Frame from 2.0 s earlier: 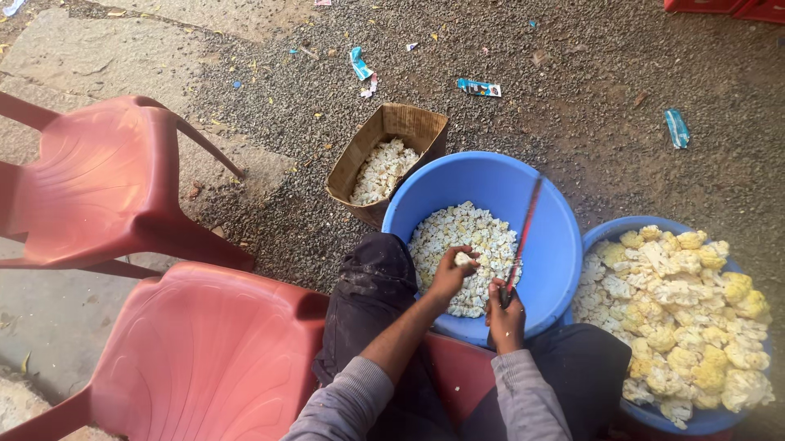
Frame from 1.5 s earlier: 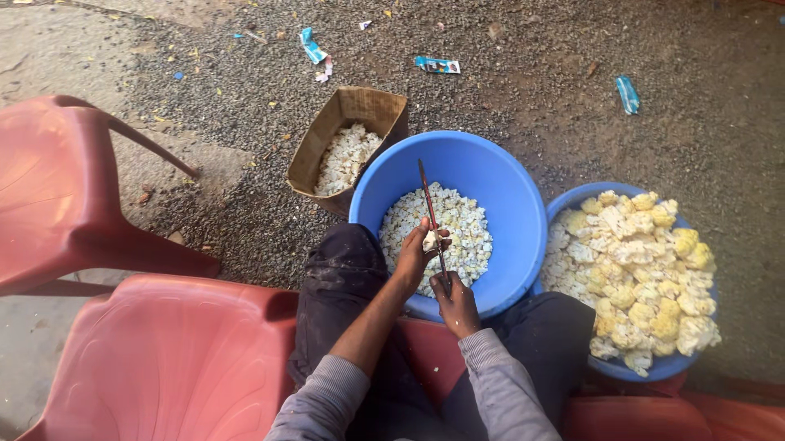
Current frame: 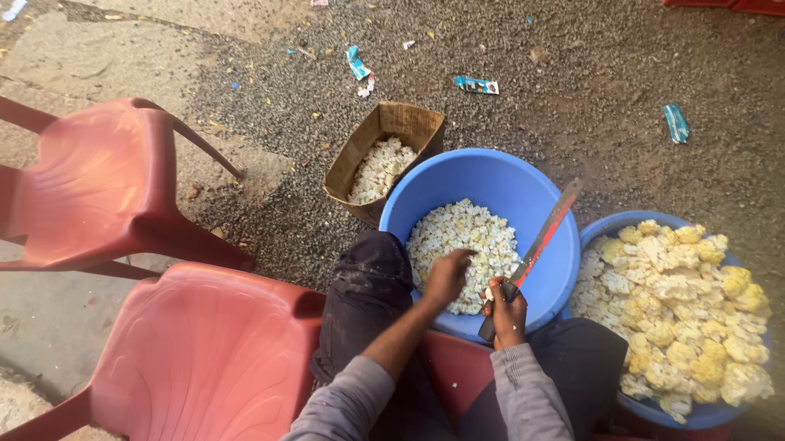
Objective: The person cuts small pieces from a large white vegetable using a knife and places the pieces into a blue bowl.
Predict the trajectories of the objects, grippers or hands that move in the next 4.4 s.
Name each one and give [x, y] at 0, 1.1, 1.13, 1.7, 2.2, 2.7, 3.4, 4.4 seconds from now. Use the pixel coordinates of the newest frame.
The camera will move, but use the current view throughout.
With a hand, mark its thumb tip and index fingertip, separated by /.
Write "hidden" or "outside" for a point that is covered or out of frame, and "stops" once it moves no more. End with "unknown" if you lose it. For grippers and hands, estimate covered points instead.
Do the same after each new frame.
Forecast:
long red-bladed knife: [531, 257] [570, 328] [568, 329] [690, 290] [470, 237] [451, 253] [499, 259] [454, 252]
white cauliflower piece: hidden hidden hidden [596, 321] [450, 287] [440, 271] [447, 278] [442, 269]
left hand: [467, 267]/[476, 252] [604, 348]/[596, 346] [604, 348]/[596, 347] [599, 315]/[600, 310] [444, 269]/[442, 266] [450, 256]/[454, 261] [458, 272]/[456, 272] [436, 246]/[451, 259]
right hand: [490, 280]/[491, 280] [568, 376]/[583, 372] [569, 375]/[584, 372] [604, 332]/[610, 313] [456, 296]/[465, 279] [446, 308]/[445, 309] [466, 291]/[462, 290] [450, 303]/[453, 307]

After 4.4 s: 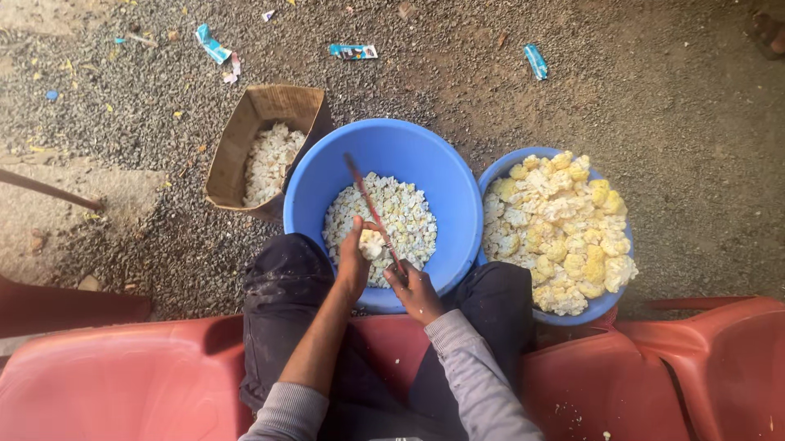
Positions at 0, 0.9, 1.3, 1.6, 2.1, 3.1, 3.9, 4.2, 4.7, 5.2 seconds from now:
long red-bladed knife: [378, 222] [419, 211] [412, 209] [444, 214] [440, 211] [378, 236] [428, 228] [389, 97] [449, 223] [438, 209]
white cauliflower piece: [370, 243] [387, 253] [390, 255] [377, 249] [394, 249] [388, 252] [392, 230] [372, 226] [412, 244] [413, 242]
left hand: [358, 221]/[376, 229] [385, 234]/[390, 244] [388, 236]/[389, 248] [366, 225]/[379, 236] [385, 241]/[380, 236] [374, 224]/[392, 231] [389, 232]/[393, 222] [377, 227]/[363, 218] [419, 250]/[413, 233] [405, 246]/[396, 237]
right hand: [387, 273]/[391, 275] [402, 253]/[398, 257] [396, 255]/[395, 260] [413, 246]/[406, 255] [403, 253]/[409, 243] [377, 296]/[382, 305] [400, 246]/[397, 252] [355, 173]/[377, 148] [415, 268]/[427, 250] [409, 260]/[424, 257]

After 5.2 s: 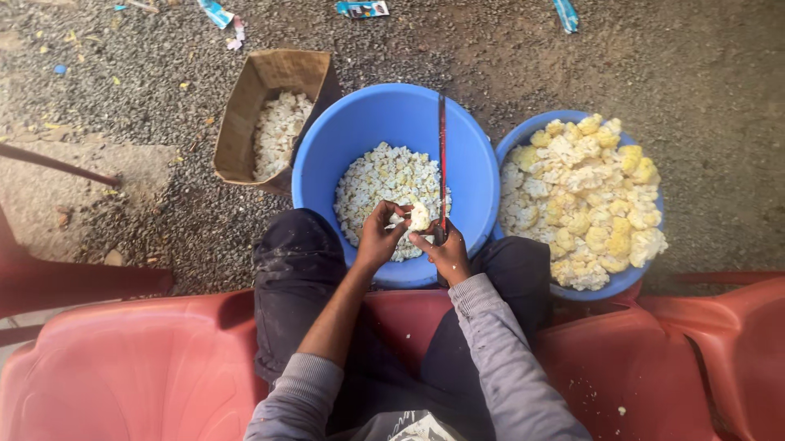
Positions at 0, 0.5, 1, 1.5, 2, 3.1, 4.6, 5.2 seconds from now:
long red-bladed knife: [443, 181] [438, 182] [440, 194] [385, 196] [383, 205] [409, 178] [420, 200] [381, 205]
white cauliflower piece: [417, 217] [410, 224] [409, 225] [383, 216] [382, 217] [407, 226] [395, 227] [382, 216]
left hand: [408, 222]/[399, 213] [416, 236]/[406, 218] [396, 209]/[395, 205] [393, 205]/[395, 204] [392, 206]/[395, 206] [396, 228]/[400, 204] [391, 213]/[399, 195] [368, 196]/[393, 205]
right hand: [413, 236]/[429, 232] [422, 231]/[422, 217] [416, 229]/[419, 220] [392, 250]/[400, 255] [388, 253]/[399, 262] [398, 236]/[405, 225] [406, 232]/[404, 245] [387, 255]/[399, 263]

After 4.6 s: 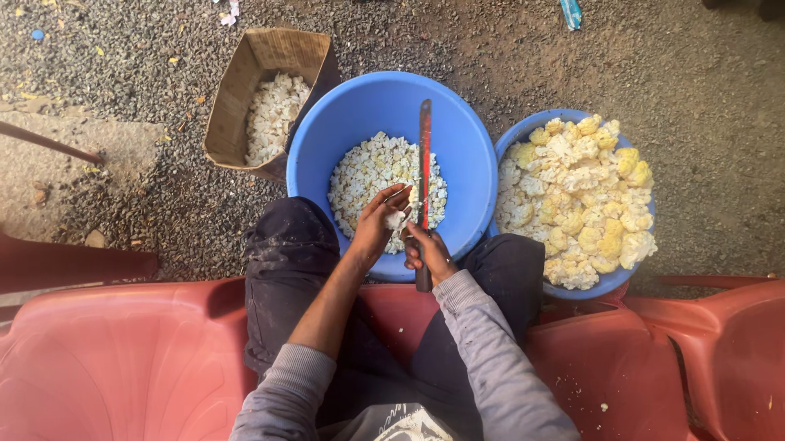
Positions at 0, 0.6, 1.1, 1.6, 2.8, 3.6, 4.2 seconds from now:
long red-bladed knife: [424, 194] [385, 196] [402, 202] [384, 200] [521, 183] [484, 137] [377, 190]
white cauliflower piece: [397, 219] [385, 207] [394, 211] [380, 207] hidden hidden hidden
white cauliflower piece: hidden hidden hidden hidden hidden [460, 201] [374, 217]
left hand: [395, 204]/[403, 187] [372, 186]/[396, 197] [389, 193]/[401, 199] [363, 185]/[391, 190] [529, 199]/[526, 197] [461, 193]/[454, 186] [389, 206]/[392, 202]
right hand: [408, 224]/[405, 238] [387, 246]/[398, 256] [393, 241]/[402, 249] [380, 253]/[387, 260] [514, 215]/[526, 217] [487, 190]/[499, 177] [386, 254]/[385, 252]

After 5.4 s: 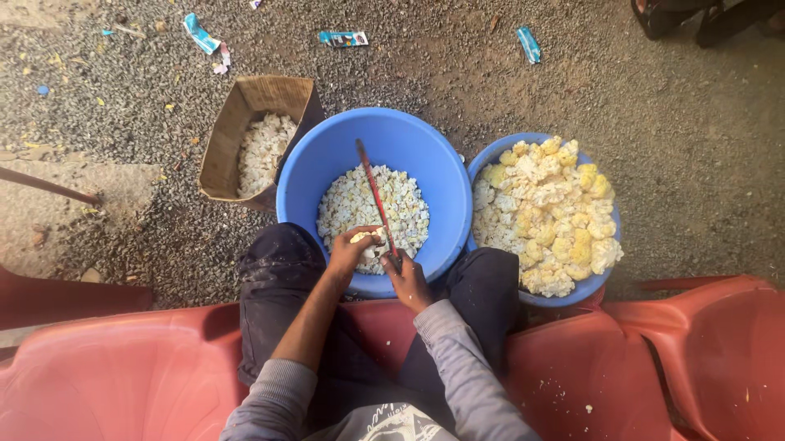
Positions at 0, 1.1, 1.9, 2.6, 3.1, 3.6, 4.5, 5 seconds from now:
long red-bladed knife: [379, 208] [419, 215] [410, 196] [393, 215] [385, 213] [359, 221] [389, 169] [415, 191]
white cauliflower piece: [367, 239] [366, 238] [376, 245] [371, 242] [364, 233] [370, 231] [378, 217] [392, 231]
left hand: [374, 238]/[378, 230] [377, 240]/[380, 231] [376, 234]/[374, 230] [368, 229]/[373, 222] [348, 219]/[364, 217] [366, 220]/[370, 211] [376, 225]/[374, 206] [399, 234]/[395, 214]
right hand: [383, 261]/[387, 262] [404, 242]/[395, 248] [385, 250]/[398, 240] [383, 260]/[380, 263] [381, 266]/[383, 271] [362, 281]/[367, 283] [389, 234]/[397, 218] [398, 240]/[408, 252]

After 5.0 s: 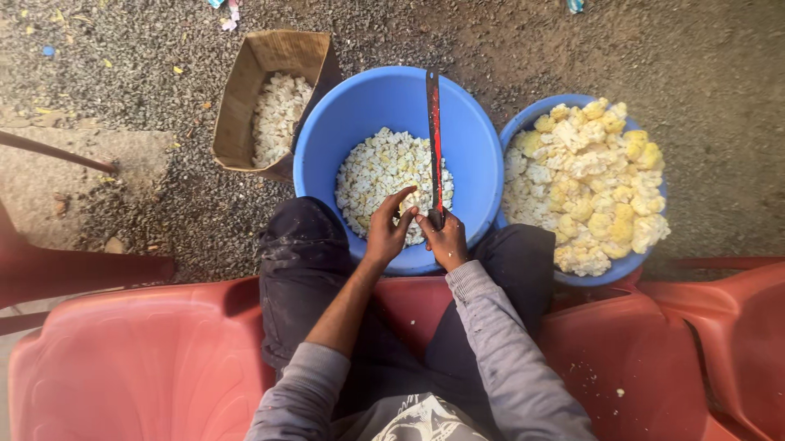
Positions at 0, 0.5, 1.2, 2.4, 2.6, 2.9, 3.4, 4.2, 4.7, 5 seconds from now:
long red-bladed knife: [435, 159] [423, 165] [394, 191] [401, 185] [412, 182] [432, 171] [424, 165] [396, 177] [386, 201] [493, 150]
white cauliflower piece: [410, 205] [370, 188] [382, 195] [384, 199] [397, 208] [405, 209] [380, 198] [379, 190] [375, 201] hidden
left hand: [417, 208]/[413, 186] [373, 186]/[368, 177] [390, 185]/[399, 186] [391, 192]/[401, 187] [396, 200]/[408, 188] [396, 209]/[409, 194] [379, 194]/[379, 183] [361, 183]/[376, 175] [378, 190]/[380, 176] [417, 195]/[419, 182]
right hand: [416, 214]/[426, 226] [417, 218]/[426, 216] [395, 232]/[401, 247] [391, 229]/[397, 239] [399, 223]/[401, 235] [409, 214]/[410, 218] [406, 222]/[408, 214] [392, 235]/[394, 237] [386, 238]/[381, 249] [459, 218]/[453, 204]

